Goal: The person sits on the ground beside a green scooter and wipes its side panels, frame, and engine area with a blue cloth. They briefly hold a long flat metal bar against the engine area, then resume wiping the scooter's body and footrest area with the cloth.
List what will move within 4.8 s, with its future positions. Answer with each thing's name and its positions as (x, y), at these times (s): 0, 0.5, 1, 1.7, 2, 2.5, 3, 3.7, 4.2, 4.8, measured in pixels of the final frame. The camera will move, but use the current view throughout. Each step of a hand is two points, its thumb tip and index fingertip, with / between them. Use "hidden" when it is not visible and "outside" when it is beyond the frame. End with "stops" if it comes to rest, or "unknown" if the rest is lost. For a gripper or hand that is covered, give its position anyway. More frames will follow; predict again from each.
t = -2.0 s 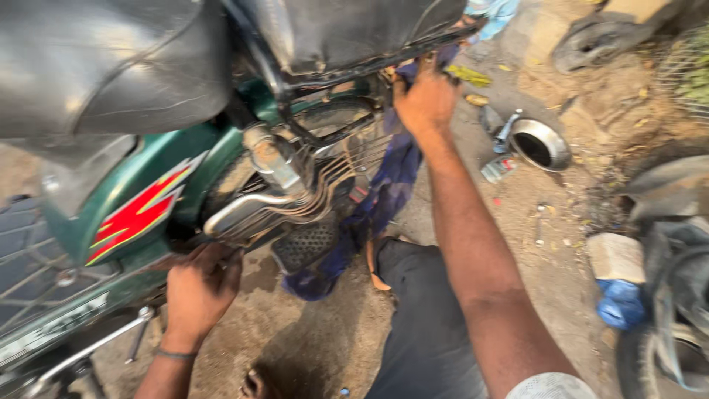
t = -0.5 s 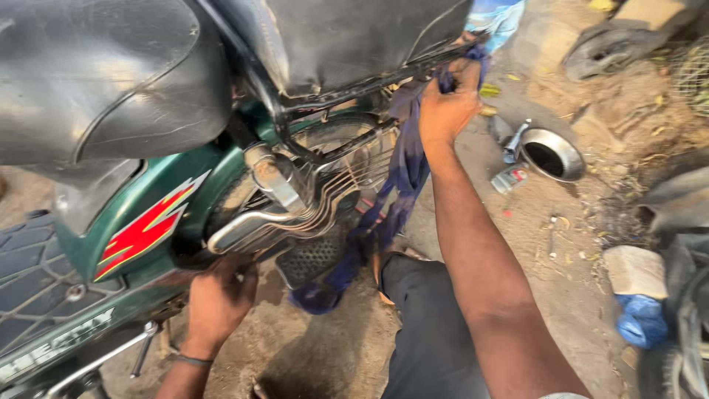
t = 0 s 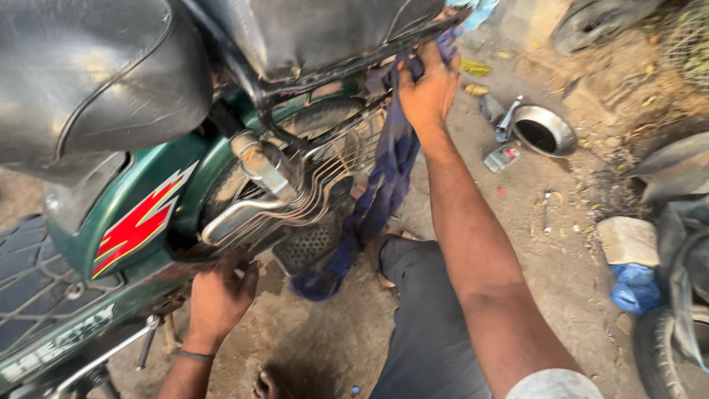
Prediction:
dark blue cloth: (385, 183) (400, 165) (392, 175) (391, 170) (386, 175) (387, 171) (390, 163) (392, 162) (401, 154) (385, 173)
left hand: (254, 266)/(248, 257) (255, 261)/(251, 255) (247, 261)/(241, 255) (261, 271)/(255, 265) (264, 276)/(260, 269) (163, 291)/(278, 251) (262, 294)/(289, 259) (229, 272)/(267, 251) (245, 264)/(258, 247) (246, 266)/(257, 258)
right hand: (408, 65)/(419, 51) (431, 54)/(467, 27) (420, 66)/(429, 55) (427, 71)/(436, 59) (400, 77)/(414, 61) (422, 69)/(441, 43) (408, 63)/(435, 36) (447, 62)/(454, 52) (448, 62)/(448, 42) (401, 69)/(431, 41)

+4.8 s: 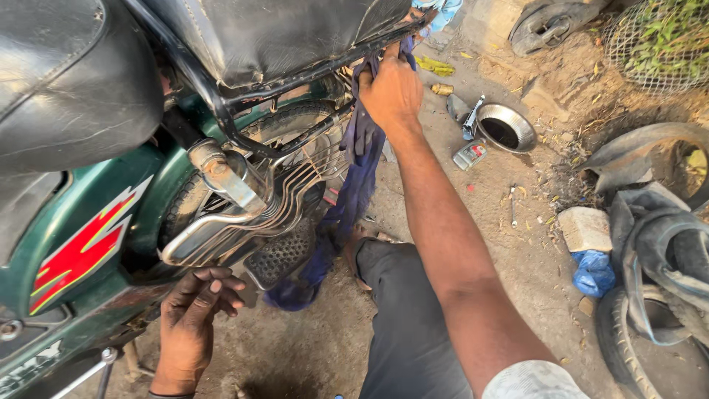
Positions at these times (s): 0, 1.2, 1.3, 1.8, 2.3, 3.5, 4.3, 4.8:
dark blue cloth: (357, 177) (357, 175) (355, 178) (370, 187) (345, 175) (341, 185) (333, 177) (338, 185)
left hand: (214, 284)/(225, 273) (235, 278)/(246, 274) (243, 279)/(252, 274) (243, 282)/(250, 277) (251, 285)/(253, 281) (228, 293)/(223, 277) (251, 273)/(245, 249) (252, 283)/(246, 261)
right hand: (369, 71)/(398, 42) (352, 80)/(367, 69) (357, 79)/(369, 77) (382, 44)/(401, 17) (357, 117)/(359, 94) (300, 99)/(311, 91) (301, 106)/(311, 88) (320, 108)/(310, 87)

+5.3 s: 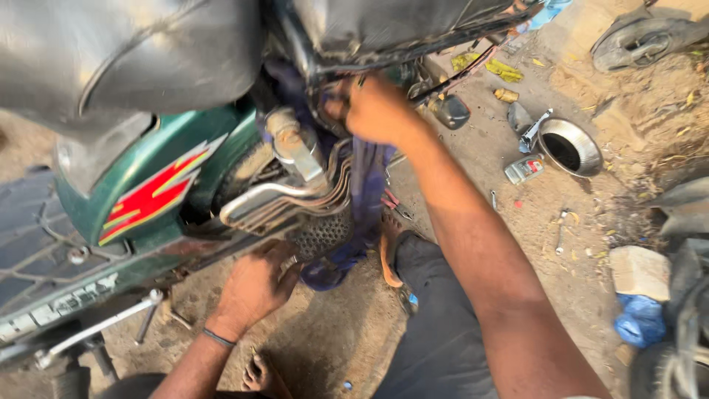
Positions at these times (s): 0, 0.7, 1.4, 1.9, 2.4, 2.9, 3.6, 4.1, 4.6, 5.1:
dark blue cloth: (366, 177) (361, 166) (368, 160) (364, 243) (228, 240) (284, 243) (264, 257) (267, 246) (270, 257) (271, 258)
left hand: (297, 268)/(295, 251) (300, 277)/(297, 265) (295, 291)/(300, 269) (277, 303)/(308, 273) (192, 236)/(169, 217) (254, 176)/(239, 138) (291, 182)/(261, 136) (232, 202)/(223, 172) (244, 159)/(253, 137) (254, 214)/(225, 189)
right hand: (332, 104)/(330, 95) (341, 106)/(323, 103) (377, 90)/(369, 74) (376, 259)/(366, 246) (354, 208)/(340, 169) (356, 215)/(340, 180) (371, 223)/(349, 185) (372, 221)/(352, 185) (377, 221)/(355, 185) (380, 224)/(360, 185)

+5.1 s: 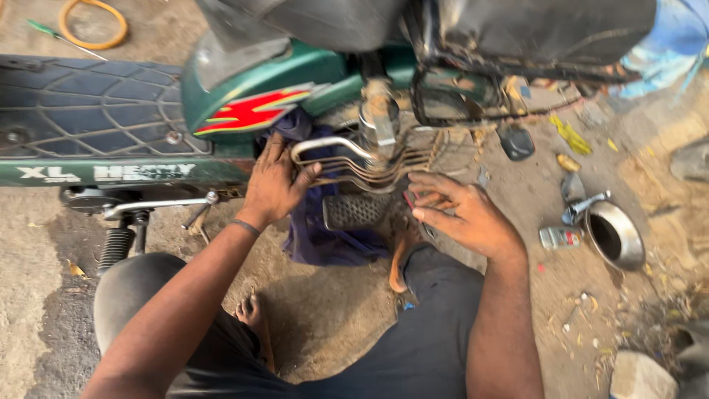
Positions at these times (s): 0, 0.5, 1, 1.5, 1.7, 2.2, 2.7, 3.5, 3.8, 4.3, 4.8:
dark blue cloth: (310, 211) (309, 211) (307, 219) (308, 134) (327, 171) (356, 177) (362, 203) (389, 196) (425, 195) (451, 227) (370, 213)
left hand: (313, 167)/(296, 138) (269, 179)/(274, 166) (294, 183)/(298, 169) (299, 117)/(300, 86) (347, 99)/(360, 71) (360, 155)/(354, 95) (363, 169)/(345, 123) (345, 208)/(381, 176) (349, 193)/(380, 167) (350, 187)/(355, 179) (332, 164)/(336, 153)
right hand: (419, 214)/(414, 175) (429, 220)/(425, 181) (413, 214)/(406, 175) (413, 218)/(408, 176) (401, 216)/(394, 175) (403, 218)/(401, 179) (393, 215)/(391, 176) (375, 200)/(403, 167) (467, 175)/(463, 173) (491, 163)/(503, 153) (357, 152)/(387, 123)

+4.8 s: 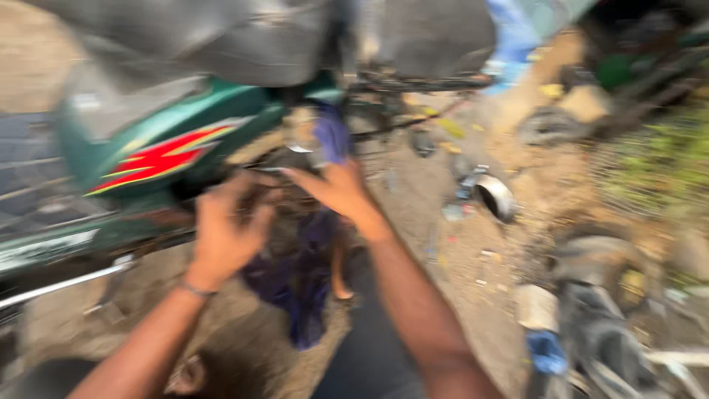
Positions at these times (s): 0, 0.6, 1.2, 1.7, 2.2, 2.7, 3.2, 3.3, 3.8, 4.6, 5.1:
dark blue cloth: (312, 233) (309, 239) (322, 242) (317, 236) (339, 234) (322, 254) (332, 247) (322, 240) (326, 222) (299, 260) (289, 259)
left hand: (269, 195)/(271, 183) (243, 181)/(241, 165) (266, 184)/(268, 168) (270, 187)/(272, 172) (277, 190)/(282, 184) (268, 187)/(272, 181) (260, 198)/(266, 189) (262, 199)/(267, 192) (313, 252)/(315, 229) (269, 208)/(259, 192) (264, 178)/(261, 157)
right hand: (288, 177)/(309, 144) (287, 192)/(314, 122) (287, 187)/(312, 124) (284, 184)/(304, 137) (371, 176)/(378, 163) (327, 182)/(331, 162) (357, 162)/(366, 151) (346, 170)/(355, 158) (323, 198)/(330, 195) (296, 201)/(296, 181) (316, 175)/(316, 160)

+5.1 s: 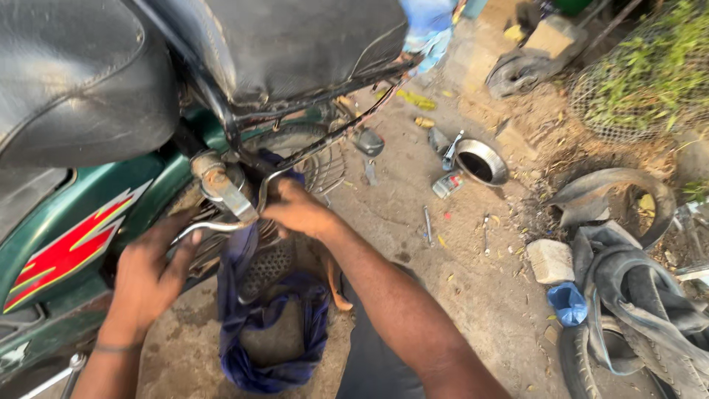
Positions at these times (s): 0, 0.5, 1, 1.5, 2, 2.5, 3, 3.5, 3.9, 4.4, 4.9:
dark blue cloth: (260, 299) (254, 298) (234, 299) (250, 298) (233, 281) (225, 260) (215, 256) (215, 259) (249, 288) (295, 321) (268, 308)
left hand: (194, 234)/(187, 212) (222, 212)/(221, 211) (161, 223)/(148, 177) (249, 368)/(251, 360) (192, 287)/(192, 285) (164, 265)/(162, 260) (145, 294)/(140, 294) (139, 353)/(139, 348) (242, 286)/(233, 273) (254, 326)/(254, 314) (230, 320)/(224, 296)
right hand: (264, 206)/(263, 189) (266, 197)/(259, 208) (257, 236)/(264, 227) (249, 242)/(254, 234) (246, 336)/(247, 325) (236, 323)/(246, 303) (232, 296)/(234, 298) (246, 247)/(250, 260) (250, 378)/(253, 379) (215, 393)/(222, 383) (289, 273)/(309, 262)

